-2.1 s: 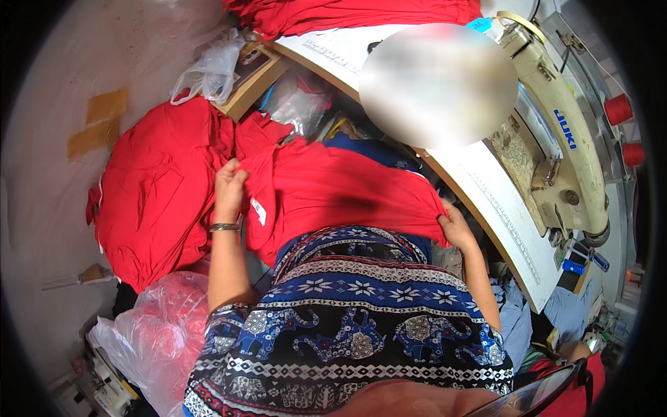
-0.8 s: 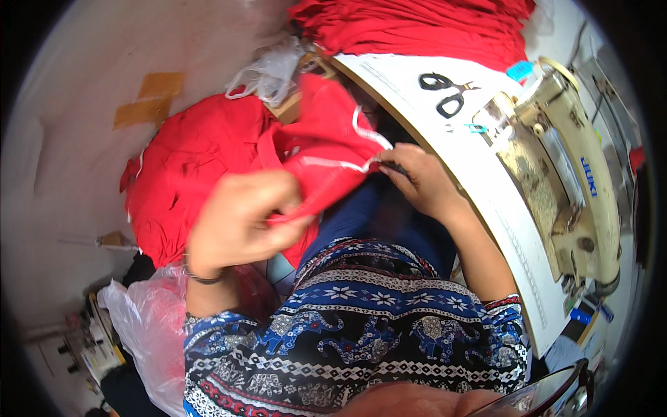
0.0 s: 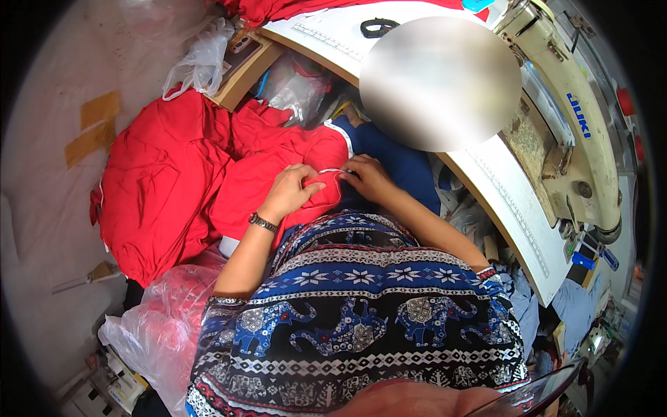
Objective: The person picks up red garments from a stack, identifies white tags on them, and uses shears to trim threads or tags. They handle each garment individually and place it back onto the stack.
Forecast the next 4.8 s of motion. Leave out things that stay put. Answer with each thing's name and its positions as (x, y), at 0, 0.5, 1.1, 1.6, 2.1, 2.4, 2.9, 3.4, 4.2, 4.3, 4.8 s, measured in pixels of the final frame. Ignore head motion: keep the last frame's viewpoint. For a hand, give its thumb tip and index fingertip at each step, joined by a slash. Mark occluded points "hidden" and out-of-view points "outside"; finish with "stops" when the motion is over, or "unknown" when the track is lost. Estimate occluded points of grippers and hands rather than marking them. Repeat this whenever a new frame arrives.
red shirt with white trim: (279, 179) (278, 180) (280, 179) (268, 180) (267, 183) (268, 184) (277, 179) (304, 171) (287, 181) (282, 183) (278, 188)
left hand: (319, 181)/(313, 173) (334, 184)/(336, 182) (335, 193)/(338, 196) (320, 178)/(323, 171) (321, 181)/(321, 176) (317, 179)/(314, 177) (298, 170)/(293, 170) (344, 173)/(343, 170) (344, 178)/(338, 167) (345, 179)/(344, 171) (346, 172)/(345, 169)
right hand: (342, 176)/(344, 172) (347, 182)/(345, 182) (347, 202)/(346, 196) (332, 170)/(333, 168) (331, 179)/(324, 171) (329, 179)/(323, 166) (320, 200)/(314, 179) (369, 189)/(374, 163) (360, 176)/(359, 167) stops

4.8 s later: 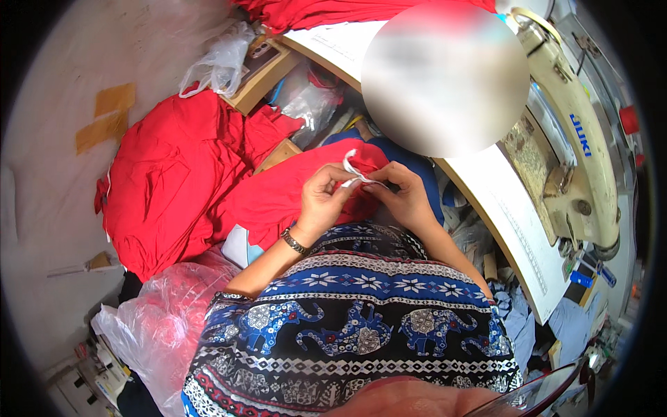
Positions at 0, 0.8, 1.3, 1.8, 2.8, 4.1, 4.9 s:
red shirt with white trim: (290, 193) (285, 197) (301, 185) (311, 185) (314, 183) (304, 185) (310, 178)
left hand: (357, 182)/(357, 180) (368, 175)/(353, 156) (359, 186)/(360, 178) (362, 194)/(364, 183) (365, 184)/(365, 181) (366, 192)/(366, 162) (365, 184)/(364, 183)
right hand: (370, 189)/(371, 179) (379, 184)/(380, 179) (374, 190)/(375, 183) (378, 196)/(376, 189) (379, 201)/(387, 168) (376, 190)/(371, 181) (371, 192)/(374, 187)

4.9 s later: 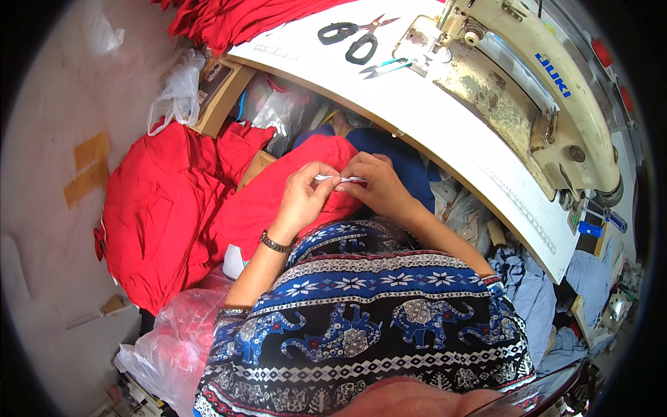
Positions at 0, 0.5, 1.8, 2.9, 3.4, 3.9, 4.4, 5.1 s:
red shirt with white trim: (279, 188) (312, 183) (295, 179) (311, 182) (283, 188) (293, 103) (294, 138) (301, 175)
black-handled shears: (359, 36) (363, 36) (312, 203) (336, 52) (356, 33) stops
left hand: (335, 180)/(334, 179) (355, 42)/(341, 29) (296, 226)/(297, 207) (327, 66)/(312, 58) (336, 196)/(332, 176) (139, 94)/(138, 69) (132, 235)/(130, 215) (225, 324)/(221, 301)
right hand: (344, 187)/(345, 181) (348, 174)/(346, 174) (347, 180)/(341, 182) (352, 195)/(354, 178) (363, 167)/(359, 166) (424, 10)/outside (456, 115)/(464, 94) (363, 198)/(354, 179)

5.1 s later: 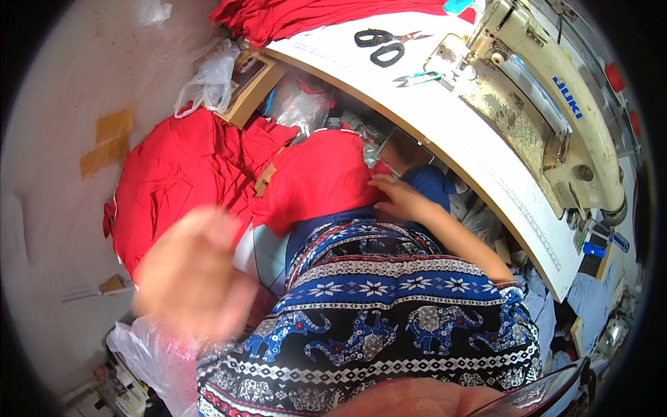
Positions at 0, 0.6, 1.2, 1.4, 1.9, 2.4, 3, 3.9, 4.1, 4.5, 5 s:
red shirt with white trim: (318, 177) (332, 144) stops
red shirt with white trim: hidden (163, 208) (163, 208) (164, 211) (159, 218) (171, 208) (223, 188) (296, 204) (302, 207) (307, 190) (311, 194)
left hand: (246, 307)/(249, 279) outside (140, 194)/(116, 200) (172, 190)/(160, 192) (194, 186)/(184, 188) (148, 211)/(140, 211) (349, 182)/(336, 172) (324, 201)/(313, 199) (333, 189)/(327, 185) (353, 202)/(353, 197) (348, 196)/(351, 194)
right hand: (379, 204)/(371, 185) (390, 203)/(391, 197) (389, 195)/(387, 190) (394, 191)/(392, 188) (391, 170)/(388, 168) (404, 186)/(400, 183) (360, 182)/(346, 154) (372, 180)/(370, 172) (365, 188)/(362, 178) (363, 185)/(358, 188) (360, 198)/(355, 194)

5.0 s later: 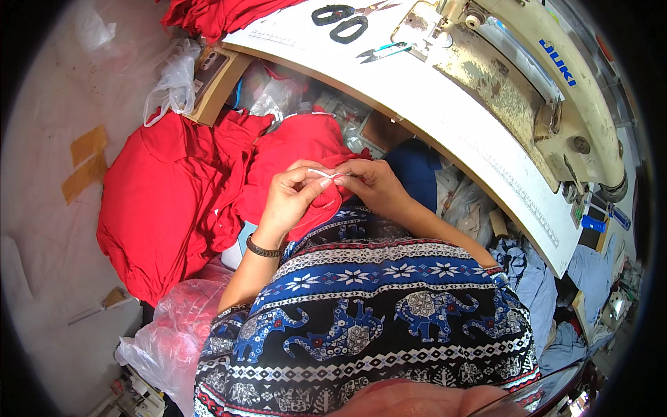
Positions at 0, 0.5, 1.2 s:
red shirt with white trim: (287, 182) (305, 182) (282, 185)
left hand: (325, 181)/(328, 178) (336, 219)/(337, 217) (315, 181)/(316, 178)
right hand: (337, 181)/(332, 177) (377, 170)/(377, 185) (332, 180)/(323, 172)

